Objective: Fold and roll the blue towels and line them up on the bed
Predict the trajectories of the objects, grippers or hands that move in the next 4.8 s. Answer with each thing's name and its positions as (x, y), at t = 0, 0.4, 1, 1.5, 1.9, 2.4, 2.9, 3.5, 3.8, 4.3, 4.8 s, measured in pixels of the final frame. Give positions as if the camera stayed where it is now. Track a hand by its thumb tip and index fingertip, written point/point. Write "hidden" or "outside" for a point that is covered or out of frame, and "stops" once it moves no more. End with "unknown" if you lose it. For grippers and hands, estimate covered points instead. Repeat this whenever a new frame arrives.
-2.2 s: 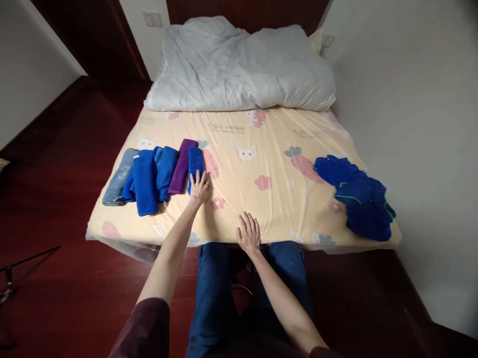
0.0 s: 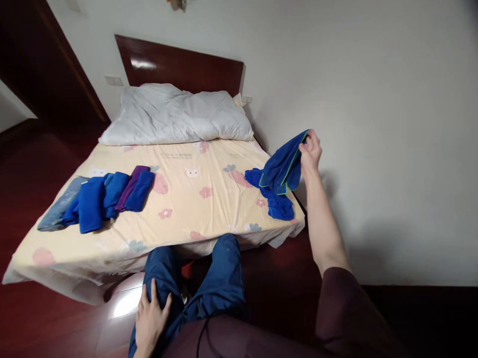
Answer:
blue towel with green trim: (284, 166) (255, 192) (195, 247) (206, 262) (228, 280) (160, 323) (163, 319) (170, 318) (183, 270) (198, 198) (208, 220)
left hand: (168, 293)/(152, 279) (166, 297)/(160, 283) (190, 279)/(193, 267) (187, 284)/(195, 273) (125, 306)/(139, 286) outside outside outside (42, 258)/(49, 251) (67, 189)/(71, 187) (87, 197)/(89, 193)

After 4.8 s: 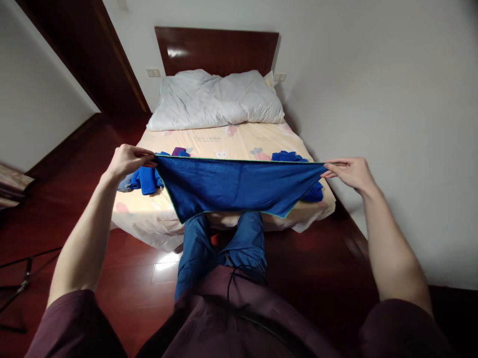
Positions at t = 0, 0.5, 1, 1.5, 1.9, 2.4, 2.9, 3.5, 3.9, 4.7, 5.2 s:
blue towel with green trim: (238, 186) (239, 171) (235, 164) (232, 178) (232, 183) stops
right hand: (323, 166)/(323, 164) (307, 141)/(306, 140) (291, 171)/(289, 171) (279, 196)/(277, 197) (281, 206)/(276, 205) (237, 182)/(238, 174) (244, 167)/(249, 163) (260, 187)/(261, 179) (261, 202)/(264, 197) (242, 223)/(250, 214) (235, 224)/(238, 215)

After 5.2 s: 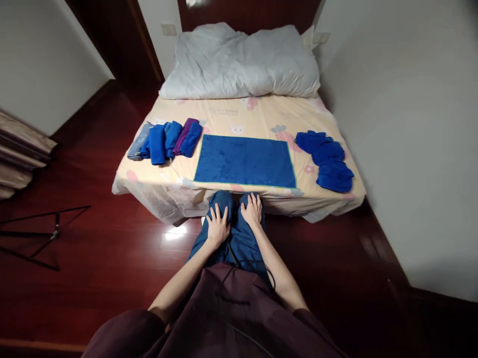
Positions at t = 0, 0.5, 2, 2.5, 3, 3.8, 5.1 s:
blue towel with green trim: (245, 161) (245, 161) (245, 161) (246, 161) (246, 161) (247, 155) (263, 146)
left hand: (229, 224)/(227, 207) (228, 221)/(225, 205) (244, 138)/(245, 140) (247, 138)/(247, 136) (247, 132)/(246, 130) (242, 117)/(243, 115) (191, 108)/(187, 102)
right hand: (244, 204)/(249, 195) (240, 188)/(242, 184) (246, 183)/(242, 181) (245, 186)/(244, 185) (245, 188)/(243, 187) (256, 179)/(252, 185) (362, 129)/(371, 121)

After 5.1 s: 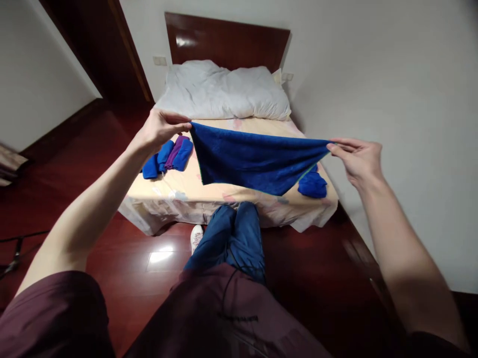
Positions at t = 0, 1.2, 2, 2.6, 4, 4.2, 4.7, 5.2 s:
blue towel with green trim: (252, 159) (229, 161) (228, 175) stops
left hand: (192, 128)/(188, 122) (196, 165)/(194, 164) (198, 188)/(195, 186) (198, 186)/(194, 188) (219, 170)/(218, 163) (218, 174)/(215, 167) (207, 195)/(208, 184) (201, 191)/(206, 190)
right hand: (324, 145)/(329, 140) (262, 173)/(265, 172) (257, 193)/(260, 193) (259, 192)/(261, 194) (237, 172)/(237, 166) (244, 176)/(246, 171) (252, 196)/(251, 187) (255, 195)/(249, 192)

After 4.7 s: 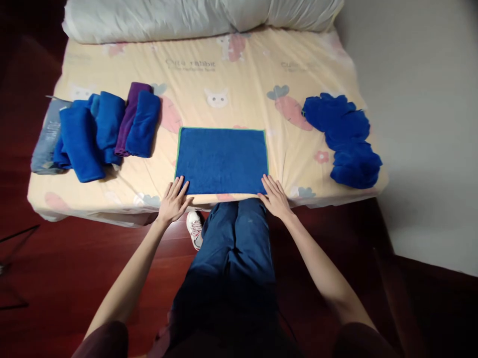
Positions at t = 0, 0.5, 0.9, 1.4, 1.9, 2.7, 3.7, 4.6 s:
left hand: (192, 199)/(190, 181) (182, 192)/(190, 188) (179, 188)/(185, 183) (177, 182)/(178, 182) (174, 179)/(174, 188) (178, 179)/(177, 184) (185, 198)/(189, 185) (176, 182)/(178, 179)
right hand: (260, 194)/(259, 178) (265, 192)/(255, 186) (268, 187)/(262, 180) (270, 177)/(275, 188) (269, 175)/(274, 187) (269, 175)/(268, 182) (269, 193)/(265, 183) (273, 185)/(266, 174)

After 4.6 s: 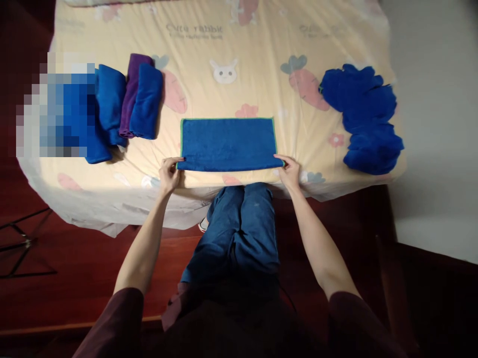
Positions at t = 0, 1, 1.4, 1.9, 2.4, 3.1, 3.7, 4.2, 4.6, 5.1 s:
blue towel with green trim: (228, 145) (227, 146) (227, 148) (227, 148) (227, 146) (227, 146) (225, 152) (227, 153) (225, 152) (226, 158)
left hand: (181, 163)/(183, 161) (175, 160)/(176, 163) (176, 160)/(176, 160) (173, 161)/(169, 155) (185, 170)/(187, 156) (178, 162)/(181, 158) (177, 158)/(170, 155) (180, 166)/(176, 158) (186, 167)/(191, 153) (176, 172)/(184, 163)
right hand: (280, 168)/(274, 156) (279, 156)/(276, 159) (279, 157)/(277, 160) (292, 156)/(292, 153) (271, 167)/(269, 152) (277, 159)/(272, 154) (278, 150)/(279, 148) (278, 157)/(280, 149) (270, 162)/(264, 150) (274, 159)/(268, 154)

